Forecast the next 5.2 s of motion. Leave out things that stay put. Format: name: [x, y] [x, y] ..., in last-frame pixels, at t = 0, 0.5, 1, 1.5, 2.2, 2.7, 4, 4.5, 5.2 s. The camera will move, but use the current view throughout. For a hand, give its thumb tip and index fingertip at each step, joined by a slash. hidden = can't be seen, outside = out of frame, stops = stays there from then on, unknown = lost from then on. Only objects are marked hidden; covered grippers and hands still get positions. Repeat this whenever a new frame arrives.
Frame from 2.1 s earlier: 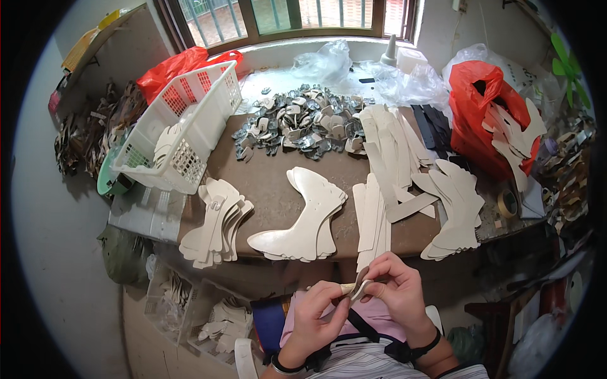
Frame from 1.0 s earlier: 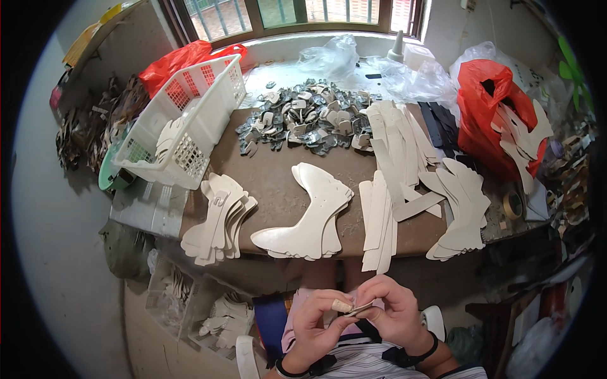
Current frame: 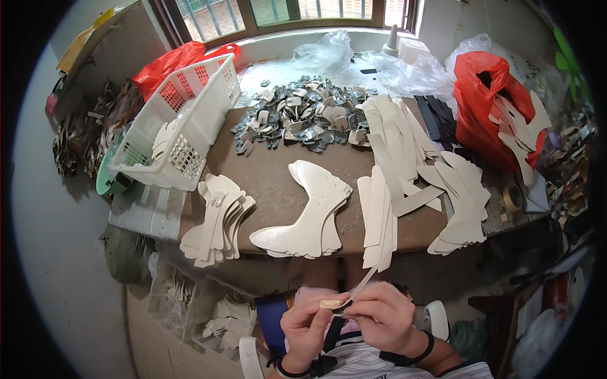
cream curved shoe upper piece: [315, 212] [315, 212] [315, 212] [315, 212] [315, 212] [315, 212] [335, 282] [356, 298] [361, 300]
cream leather strap: [357, 289] [364, 288] [342, 306] [346, 296] [358, 290] [376, 290] [355, 301] [368, 310] [366, 311]
small cream and metal buckle: [341, 309] [346, 307] [336, 311] [348, 300] [363, 291] [378, 290] [363, 302] [378, 299] [376, 298]
left hand: [331, 307]/[336, 297] [341, 311]/[341, 300] [336, 310]/[331, 304] [350, 302]/[346, 293] [353, 297]/[341, 287] [368, 298]/[362, 293] [337, 298]/[338, 289] [354, 307]/[356, 296] [360, 301]/[360, 295]
right hand: [349, 311]/[353, 309] [356, 307]/[362, 300] [353, 307]/[356, 302] [359, 304]/[355, 286] [360, 296]/[369, 288] [373, 294]/[380, 284] [368, 300]/[368, 292] [376, 301]/[376, 288] [377, 298]/[376, 285]

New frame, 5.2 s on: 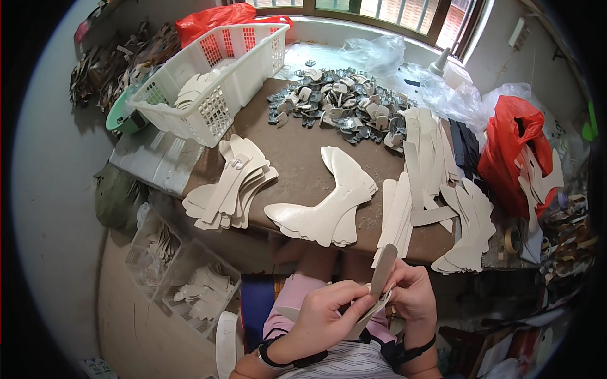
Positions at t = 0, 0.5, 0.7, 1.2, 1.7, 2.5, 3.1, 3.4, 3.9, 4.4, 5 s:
cream curved shoe upper piece: [372, 298] [375, 302] [376, 313] [363, 326] [359, 331] [349, 318] [352, 326] [354, 341] [343, 322] [233, 177] [233, 182]
cream leather strap: [372, 311] hidden hidden hidden hidden hidden hidden hidden hidden hidden [229, 190]
small cream and metal buckle: [383, 299] hidden hidden hidden hidden hidden hidden hidden hidden hidden [240, 168]
small cream and metal buckle: hidden hidden hidden hidden hidden hidden hidden hidden hidden [406, 147] [429, 166]
left hand: [371, 299]/[371, 293] [377, 310]/[383, 291] [370, 316]/[377, 297] [357, 339]/[361, 330] [339, 325]/[357, 316] [345, 340]/[348, 337] [345, 344]/[348, 345] [345, 347]/[348, 342] [333, 316]/[342, 308] [234, 170]/[217, 147] [395, 208]/[387, 195]
right hand: [385, 299]/[385, 287] [380, 305]/[385, 283] [376, 308]/[381, 293] [364, 336]/[371, 327] [368, 345]/[368, 338] [369, 348]/[367, 333] [374, 346]/[374, 335] [371, 348]/[370, 334] [360, 325]/[363, 314] [409, 162]/[407, 152] [430, 163]/[430, 161]

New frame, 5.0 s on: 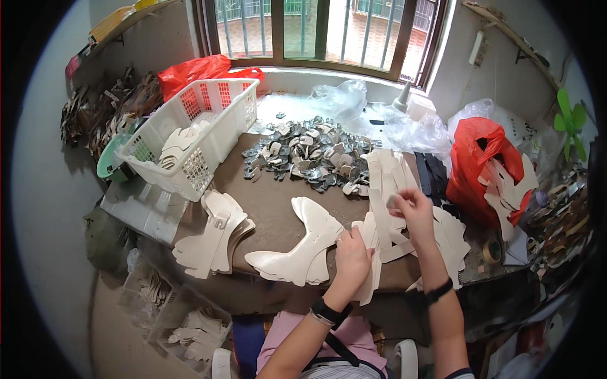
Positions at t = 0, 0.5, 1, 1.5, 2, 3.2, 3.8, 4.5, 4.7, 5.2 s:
cream leather strap: [365, 251] [351, 314] [343, 317] [338, 316] [342, 325] [353, 315] [360, 312] [351, 312] [363, 310] [351, 309]
small cream and metal buckle: [393, 203] [369, 293] [353, 314] [344, 318] [345, 328] [334, 329] [334, 333] stops
left hand: [366, 245]/[357, 234] [354, 308]/[353, 296] [338, 325]/[340, 312] [341, 329]/[333, 317] [334, 336]/[334, 323] [327, 330]/[328, 324] [336, 338]/[330, 327] [330, 335]/[330, 329] [332, 338]/[331, 331] [340, 342]/[339, 332]
right hand: [393, 200]/[393, 198] [376, 291]/[373, 283] [356, 314]/[356, 307] [348, 317]/[349, 306] [341, 329]/[347, 322] [336, 333]/[347, 325] [337, 336]/[347, 328] [341, 336]/[346, 328] [344, 333]/[351, 323] [343, 337]/[348, 330]

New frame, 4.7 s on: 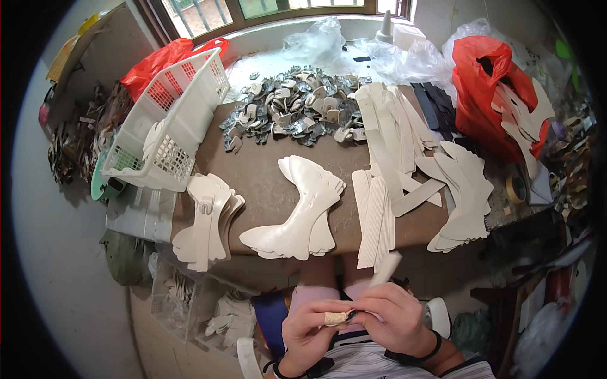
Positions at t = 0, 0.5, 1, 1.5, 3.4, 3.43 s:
cream leather strap: [376, 282] [362, 281] [349, 310] [356, 309] [368, 304] [368, 304]
small cream and metal buckle: [348, 317] [347, 317] [353, 316] [362, 309] [377, 297] [377, 297]
cream curved shoe upper piece: [304, 208] [304, 208] [304, 208] [304, 208] [357, 289] [358, 289]
left hand: [343, 320]/[340, 313] [353, 323]/[349, 313] [352, 318]/[345, 308] [355, 317]/[344, 309] [353, 307]/[356, 296] [353, 306]/[356, 296]
right hand: [354, 314]/[360, 303] [356, 317]/[359, 310] [355, 315]/[360, 308] [356, 315]/[365, 304] [379, 296]/[379, 285] [378, 296]/[379, 285]

